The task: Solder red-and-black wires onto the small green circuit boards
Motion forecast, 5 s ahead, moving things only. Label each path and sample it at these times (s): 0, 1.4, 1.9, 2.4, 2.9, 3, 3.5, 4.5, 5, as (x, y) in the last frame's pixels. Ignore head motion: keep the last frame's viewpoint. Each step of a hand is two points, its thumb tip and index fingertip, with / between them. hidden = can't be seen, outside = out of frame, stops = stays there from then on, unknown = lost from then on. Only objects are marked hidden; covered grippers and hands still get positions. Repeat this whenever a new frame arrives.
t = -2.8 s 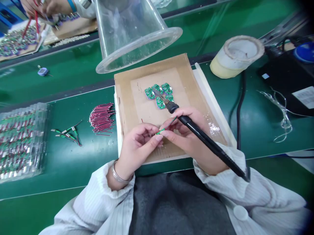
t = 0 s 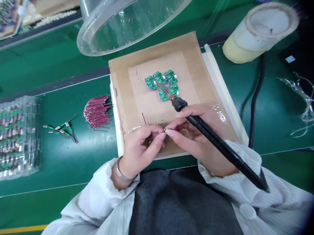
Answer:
black soldering iron: (209, 134) (208, 136) (207, 134) (209, 134) (209, 134) (209, 134) (176, 147) (219, 150) (212, 148)
metal connector with green, red and black wires: (164, 131) (164, 132) (163, 132) (164, 132) (163, 132) (163, 132) (142, 140) hidden hidden
left hand: (165, 136)/(164, 139) (163, 135)/(161, 139) (163, 135)/(162, 137) (161, 134)/(161, 138) (162, 135)/(162, 138) (164, 135)/(163, 139) (145, 140)/(145, 142) (151, 138)/(153, 142) (151, 139)/(152, 142)
right hand: (169, 132)/(180, 118) (168, 132)/(176, 123) (167, 133)/(178, 118) (167, 132)/(177, 118) (167, 134)/(179, 118) (166, 134)/(178, 118) (162, 139)/(155, 134) (200, 150)/(199, 144) (190, 147)/(187, 145)

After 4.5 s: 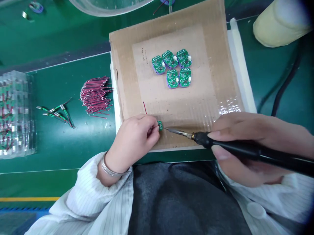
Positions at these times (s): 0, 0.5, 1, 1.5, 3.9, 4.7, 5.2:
black soldering iron: (240, 149) (231, 145) (229, 146) (235, 144) (234, 144) (232, 143) (230, 149)
right hand: (214, 146)/(215, 139) (199, 142)/(198, 139) (199, 140)/(199, 139) (207, 141)/(207, 136) (203, 139)/(203, 138) (204, 136)/(202, 137) (202, 140)/(201, 144)

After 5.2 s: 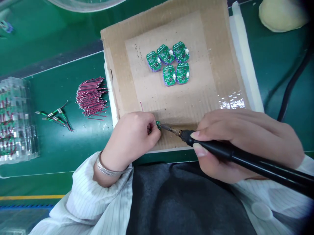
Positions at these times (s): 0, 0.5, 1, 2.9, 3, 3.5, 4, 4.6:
black soldering iron: (231, 153) (233, 154) (242, 150) outside (289, 136) (195, 131) (199, 132) (181, 139)
small green circuit board: (158, 125) (157, 125) (157, 125) (56, 11) stops
small green circuit board: (169, 75) (169, 75) (169, 75) (169, 75) (169, 75) (169, 75) (169, 75) (148, 122)
small green circuit board: (183, 73) (183, 73) (183, 73) (180, 96) (172, 114) (175, 123) (171, 121) hidden
short red wire: hidden hidden hidden hidden hidden hidden (100, 119) (132, 131)
left hand: (152, 128)/(152, 134) (152, 126)/(152, 130) (152, 127)/(152, 131) (173, 120)/(179, 96) (164, 130)/(172, 111) (100, 125)/(105, 122) (95, 119)/(99, 121) (136, 130)/(136, 135)
right hand: (200, 141)/(199, 148) (200, 140)/(200, 147) (212, 140)/(210, 141) (245, 111)/(264, 95) (227, 116)/(236, 98) (176, 125)/(170, 123) (176, 127)/(171, 125) (153, 131)/(150, 129)

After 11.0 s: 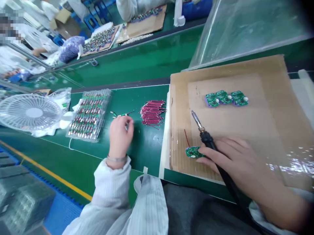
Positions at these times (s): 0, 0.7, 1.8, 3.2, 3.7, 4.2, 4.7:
black soldering iron: (220, 164) (254, 169) (299, 174) (300, 174) (298, 174) (289, 172) (290, 171)
metal connector with green, red and black wires: (124, 116) (145, 122) (223, 147) (225, 151) (226, 149) (221, 149) (221, 150)
short red wire: (187, 138) (192, 130) stops
left hand: (135, 122)/(136, 122) (144, 121)/(146, 117) (215, 149)/(214, 154) (223, 151)/(217, 158) (225, 152)/(216, 157) (220, 153)/(215, 155) (218, 153)/(215, 156)
right hand: (204, 157)/(201, 153) (217, 152)/(219, 151) (225, 152)/(254, 148) (232, 154)/(257, 151) (229, 154)/(254, 152) (227, 153)/(245, 149) (227, 153)/(246, 149)

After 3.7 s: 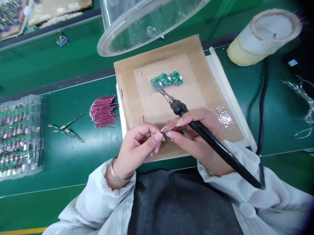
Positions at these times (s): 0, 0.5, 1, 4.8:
metal connector with green, red and black wires: (164, 131) (163, 132) (163, 132) (149, 139)
left hand: (163, 134)/(160, 141) (163, 136)/(162, 138) (163, 136)/(161, 139) (152, 138)/(150, 144)

